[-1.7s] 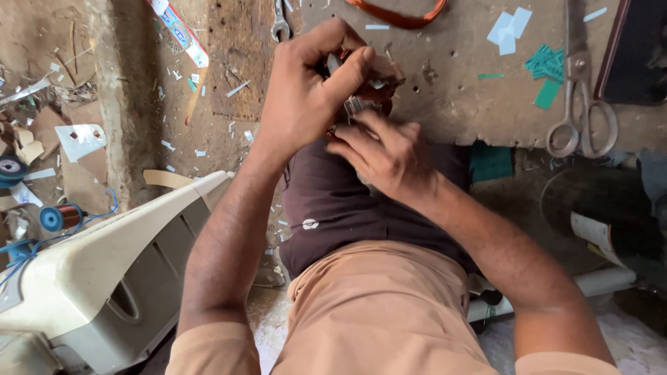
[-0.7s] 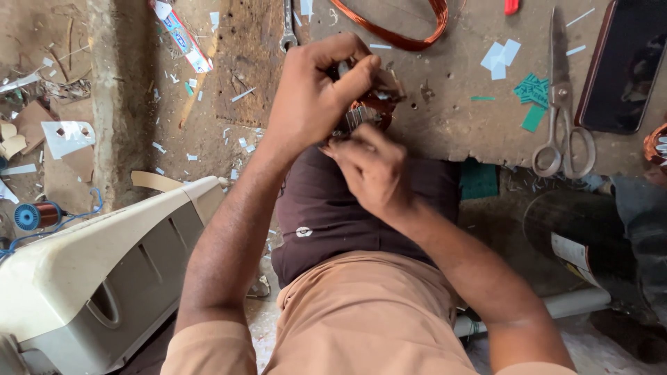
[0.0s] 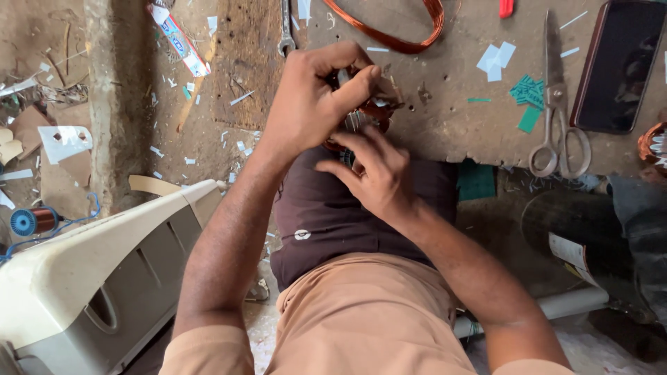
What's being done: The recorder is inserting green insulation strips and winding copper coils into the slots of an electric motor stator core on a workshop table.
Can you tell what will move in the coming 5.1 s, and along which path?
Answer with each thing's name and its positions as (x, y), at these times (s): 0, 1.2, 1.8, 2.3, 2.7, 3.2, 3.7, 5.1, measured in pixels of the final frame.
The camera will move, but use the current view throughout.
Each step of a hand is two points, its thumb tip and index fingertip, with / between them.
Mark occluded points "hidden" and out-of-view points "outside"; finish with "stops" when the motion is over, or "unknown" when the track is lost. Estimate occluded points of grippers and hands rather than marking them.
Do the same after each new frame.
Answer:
stator with copper windings: (365, 104) (358, 108) (377, 100) (383, 99) (390, 95) (392, 90) (388, 91) (380, 101)
left hand: (371, 73)/(360, 76) (346, 118)/(304, 78) (368, 86)/(374, 64) (380, 79)/(382, 64) (387, 75)/(388, 60) (385, 74)/(386, 56) (378, 71)/(383, 53) (370, 159)/(358, 116)
right hand: (326, 155)/(337, 137) (347, 168)/(356, 152) (372, 139)/(360, 130) (369, 144)/(358, 138) (353, 143)/(378, 141) (354, 139)/(378, 142) (358, 141)/(361, 134) (378, 155)/(391, 136)

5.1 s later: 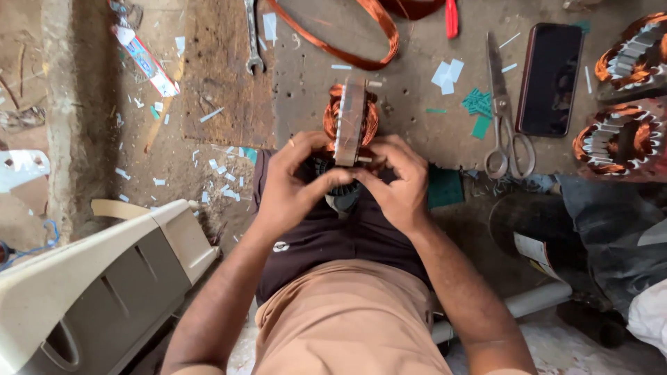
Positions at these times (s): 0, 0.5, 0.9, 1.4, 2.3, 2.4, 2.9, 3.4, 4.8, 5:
stator with copper windings: (351, 120) (358, 119) (359, 120) (364, 118) (358, 134) (358, 128) (356, 128) (354, 129) (349, 135) (349, 133)
left hand: (346, 174)/(332, 134) (347, 169)/(332, 149) (348, 169)/(330, 142) (337, 136)/(341, 57) (341, 147)/(341, 144) (340, 131)/(343, 134) (333, 100)/(335, 122) (329, 96)/(336, 129) (305, 90)/(303, 106) (316, 97)/(308, 111)
right hand: (352, 170)/(363, 151) (356, 167)/(369, 157) (359, 168)/(371, 149) (425, 113)/(398, 54) (383, 139)/(373, 130) (386, 132)/(374, 125) (393, 118)/(380, 106) (392, 141)/(390, 120) (349, 185)/(393, 142) (350, 175)/(384, 137)

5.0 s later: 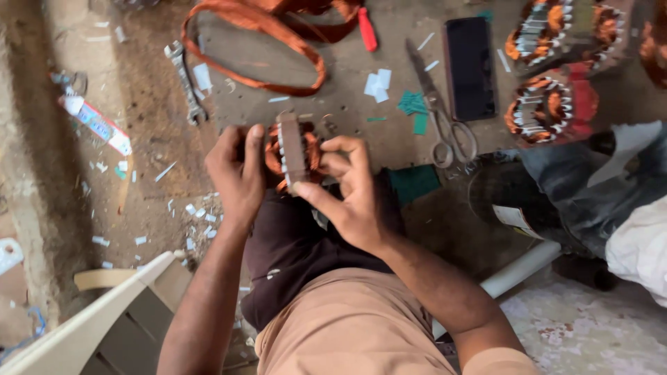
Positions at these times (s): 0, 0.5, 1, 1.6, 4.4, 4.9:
stator with copper windings: (293, 152) (402, 165) (646, 120) (631, 108) stops
right hand: (303, 190)/(324, 148) (461, 208)/(495, 188) outside (656, 138)/outside outside unknown

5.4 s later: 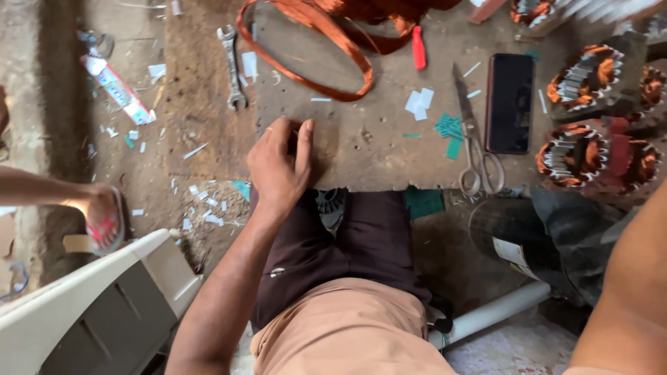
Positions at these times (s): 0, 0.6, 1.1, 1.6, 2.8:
unwound grey stator core: (610, 9) (326, 144) (332, 139) (330, 138) (320, 148)
left hand: (308, 124)/(296, 132) (338, 187)/(296, 116) (328, 157)/(291, 107) (317, 160)/(291, 104) (327, 167)/(289, 112)
right hand: (506, 39)/(534, 41) (339, 147)/(349, 130) (338, 155)/(347, 145) (356, 169)/(357, 154) (476, 217)/(470, 217)

